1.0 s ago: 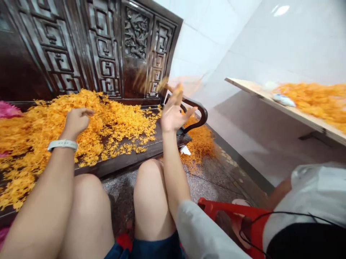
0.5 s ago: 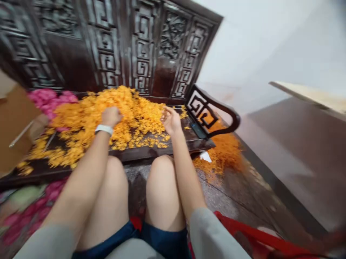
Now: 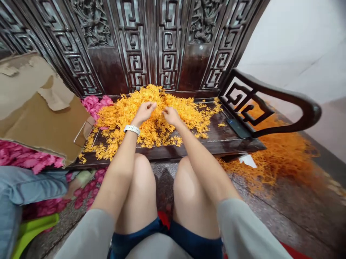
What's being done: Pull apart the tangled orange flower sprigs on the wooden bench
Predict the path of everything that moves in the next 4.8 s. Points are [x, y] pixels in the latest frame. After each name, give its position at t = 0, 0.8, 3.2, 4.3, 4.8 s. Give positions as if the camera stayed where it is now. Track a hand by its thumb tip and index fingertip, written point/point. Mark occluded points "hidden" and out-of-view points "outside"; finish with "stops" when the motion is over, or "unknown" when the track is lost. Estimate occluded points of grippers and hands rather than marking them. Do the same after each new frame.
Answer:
orange flower sprig: hidden [195, 86] [174, 102] [178, 104] [178, 108]
left hand: [158, 104]/[155, 110] [143, 112]/[138, 105] [169, 90]/[171, 98] [178, 95]/[177, 102] [178, 103]/[176, 109]
right hand: [163, 111]/[162, 112] [195, 103]/[191, 101] [181, 96]/[178, 103] [179, 105]/[182, 102] [181, 102]/[183, 111]

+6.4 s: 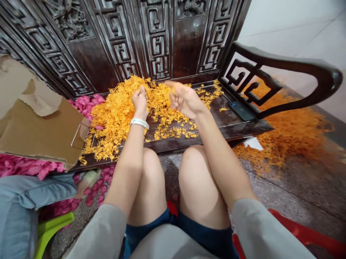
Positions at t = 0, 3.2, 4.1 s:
black smartphone: [242, 111] [239, 107] [236, 128]
left hand: [144, 79]/[146, 93] [182, 104]/[183, 110] [177, 96]/[171, 105]
right hand: [169, 94]/[166, 96] [244, 105]/[236, 112] [253, 148]/[239, 118]

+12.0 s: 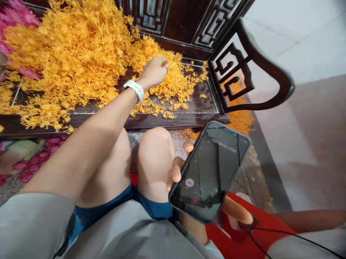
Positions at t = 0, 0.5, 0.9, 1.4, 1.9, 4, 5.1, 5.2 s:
black smartphone: hidden hidden [198, 157] [204, 152] [205, 141] [211, 176] [193, 144] [191, 142]
left hand: [172, 76]/[170, 78] [172, 76]/[164, 79] [163, 81]/[163, 82] [163, 79]/[163, 74] [163, 79]/[162, 81] [164, 75]/[161, 74] [163, 74]/[158, 80] [162, 74]/[160, 75]

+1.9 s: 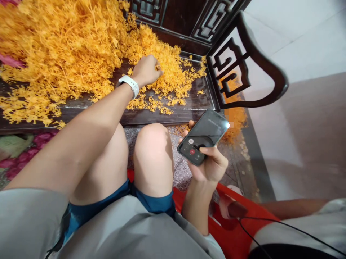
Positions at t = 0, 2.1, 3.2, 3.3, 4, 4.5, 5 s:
black smartphone: [203, 137] [209, 172] [192, 141] [190, 139] [215, 116] [215, 102] [224, 105]
left hand: [162, 73]/[160, 75] [162, 69]/[159, 68] [162, 67]/[156, 74] [161, 68]/[158, 68] [158, 67]/[154, 70] [160, 67]/[156, 73] [159, 60]/[151, 67]
right hand: [200, 147]/[205, 123] [264, 208]/[203, 135] [185, 163]/[187, 122] [179, 154]/[187, 122] [226, 107]/[210, 109] [212, 103]/[219, 101] [184, 69]/[185, 65]

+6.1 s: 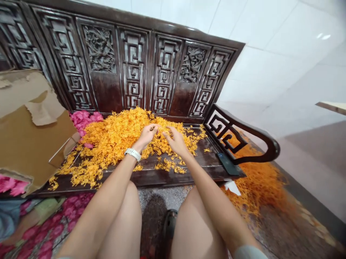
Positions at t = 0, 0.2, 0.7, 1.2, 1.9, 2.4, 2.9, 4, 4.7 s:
small orange flower sprig: [161, 130] [166, 130] [162, 131] [150, 125] [167, 134] [171, 137] [163, 131] [149, 123] [172, 131]
left hand: [160, 125]/[159, 130] [168, 130]/[164, 134] [162, 128]/[163, 131] [148, 121]/[148, 128] [168, 131]/[164, 137] [174, 138]/[168, 142] unknown
right hand: [163, 131]/[165, 130] [167, 126]/[171, 131] [162, 134]/[165, 138] [153, 158]/[151, 160] [173, 130]/[175, 124] [169, 131]/[172, 134] [167, 132]/[164, 131] [168, 132]/[170, 125] [176, 124]/[173, 132]

